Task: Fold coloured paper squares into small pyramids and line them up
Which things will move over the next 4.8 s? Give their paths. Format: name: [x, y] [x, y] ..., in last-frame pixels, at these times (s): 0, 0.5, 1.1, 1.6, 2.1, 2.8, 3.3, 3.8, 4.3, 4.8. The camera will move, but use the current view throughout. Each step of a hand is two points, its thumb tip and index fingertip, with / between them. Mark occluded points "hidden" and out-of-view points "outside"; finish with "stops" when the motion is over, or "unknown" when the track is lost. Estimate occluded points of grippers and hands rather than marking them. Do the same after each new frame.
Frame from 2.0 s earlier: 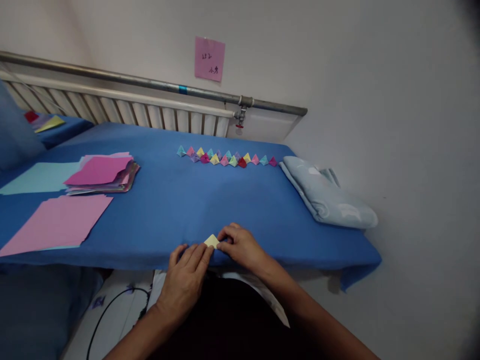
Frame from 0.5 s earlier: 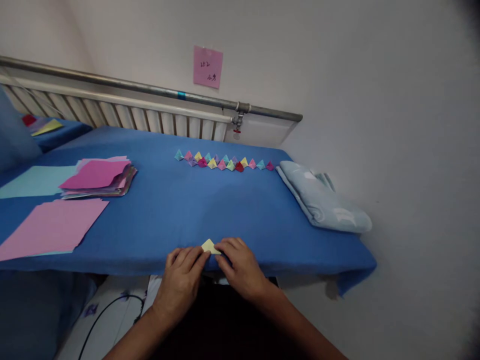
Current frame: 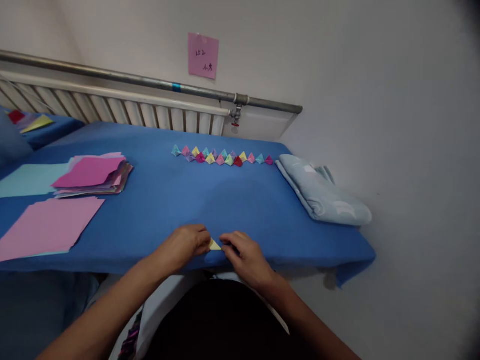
yellow folded paper: [214, 246] [214, 245] [215, 228] [215, 225] [213, 229] [211, 243] [215, 249] [213, 245] stops
left hand: [208, 242]/[204, 249] [207, 241]/[203, 248] [209, 231]/[210, 239] [211, 229]/[212, 231] [211, 228]/[214, 226] [213, 247]/[205, 234] [216, 256]/[207, 273] [213, 240]/[207, 254] [211, 241]/[205, 252] [200, 251]/[214, 250]
right hand: [225, 246]/[217, 241] [229, 242]/[221, 237] [216, 233]/[218, 232] [218, 228]/[212, 225] [221, 226]/[212, 226] [215, 239]/[212, 241] [217, 238]/[217, 247] [219, 229]/[215, 240] [214, 241]/[216, 234] [215, 242]/[210, 245]

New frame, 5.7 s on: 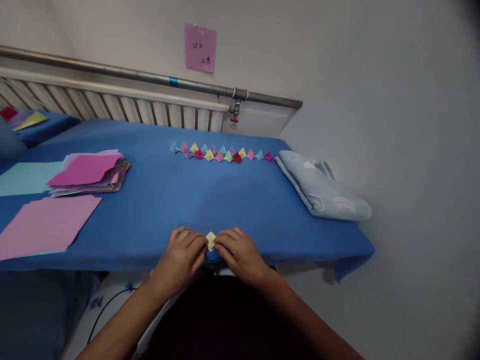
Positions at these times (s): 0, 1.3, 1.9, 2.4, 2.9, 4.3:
left hand: [204, 246]/[210, 243] [204, 233]/[203, 240] [203, 235]/[206, 235] [196, 257]/[208, 242] [198, 255]/[209, 240] [205, 236]/[215, 236]
right hand: [216, 244]/[211, 245] [217, 235]/[218, 240] [218, 234]/[220, 239] [218, 234]/[220, 240] [217, 233]/[219, 240] [227, 235]/[228, 233]

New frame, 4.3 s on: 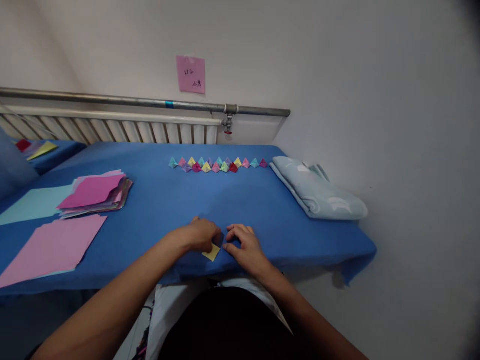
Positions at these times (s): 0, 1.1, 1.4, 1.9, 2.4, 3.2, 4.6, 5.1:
yellow folded paper: [212, 253] [211, 241] [210, 251] [210, 251] [210, 249] [211, 249] [211, 249] [212, 253]
left hand: [206, 246]/[215, 246] [206, 241]/[211, 244] [206, 258]/[212, 252] [204, 255]/[209, 253] [205, 250]/[205, 255] [204, 246]/[202, 252] [206, 261]/[217, 251] [199, 272]/[213, 256]
right hand: [226, 244]/[227, 242] [217, 243]/[210, 245] [216, 260]/[210, 254] [218, 256]/[212, 256] [217, 250]/[216, 255] [218, 249]/[218, 254] stops

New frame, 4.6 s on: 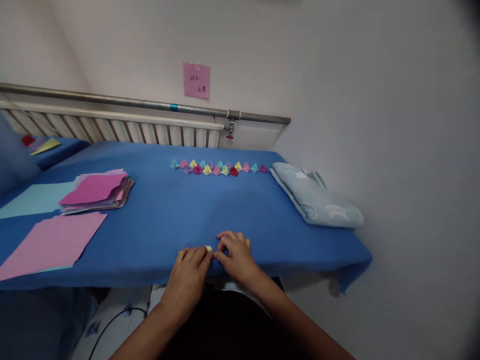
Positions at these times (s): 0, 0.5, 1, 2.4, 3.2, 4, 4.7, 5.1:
yellow folded paper: [209, 250] [210, 254] [209, 256] [218, 277] [218, 284] [214, 265] [214, 249] [210, 251]
left hand: [204, 262]/[215, 252] [197, 273]/[211, 257] [197, 275]/[208, 261] [211, 281]/[214, 284] [213, 276]/[212, 284] [211, 258]/[211, 262] [213, 244]/[210, 247] [203, 244]/[204, 247]
right hand: [217, 251]/[218, 253] [216, 252]/[218, 254] [211, 264]/[208, 256] [225, 277]/[221, 285] [225, 286]/[225, 293] [220, 263]/[214, 264] [220, 247]/[214, 249] [218, 249]/[213, 251]

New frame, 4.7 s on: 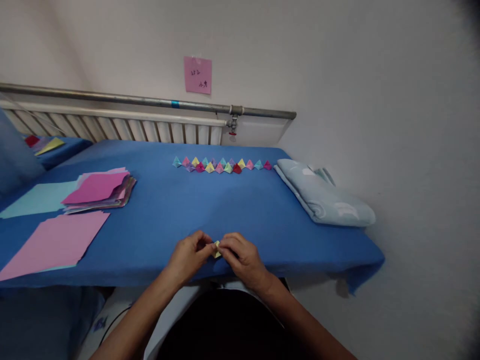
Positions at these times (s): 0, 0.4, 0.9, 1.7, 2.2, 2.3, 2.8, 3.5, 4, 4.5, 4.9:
left hand: [216, 244]/[213, 246] [206, 244]/[207, 247] [199, 239]/[203, 243] [202, 243]/[211, 246] [203, 244]/[211, 247] [205, 246]/[212, 247] [210, 246]/[212, 246] [211, 249]/[209, 249] [209, 248]/[212, 247] [206, 249]/[216, 236] [204, 246]/[206, 243]
right hand: [223, 247]/[217, 249] [221, 249]/[216, 251] [222, 255]/[217, 257] [222, 251]/[219, 257] [223, 254]/[217, 259] [224, 255]/[217, 257] [221, 253]/[217, 253] [223, 252]/[218, 254] [222, 256]/[218, 258] [222, 244]/[214, 247] [214, 239]/[212, 244]

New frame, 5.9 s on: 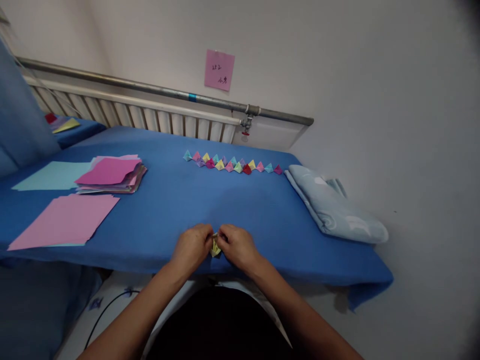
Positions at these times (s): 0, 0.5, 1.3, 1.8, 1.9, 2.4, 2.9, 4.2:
left hand: [209, 236]/[212, 240] [210, 236]/[211, 239] [202, 237]/[205, 236] [210, 236]/[214, 235] [209, 241]/[213, 240] [200, 240]/[204, 237] [203, 240]/[206, 238] [202, 242]/[202, 242]
right hand: [219, 236]/[219, 241] [220, 235]/[221, 240] [236, 249]/[232, 249] [225, 253]/[217, 250] [230, 252]/[222, 245] [218, 241]/[218, 242] [215, 239]/[219, 246] [229, 242]/[224, 238]

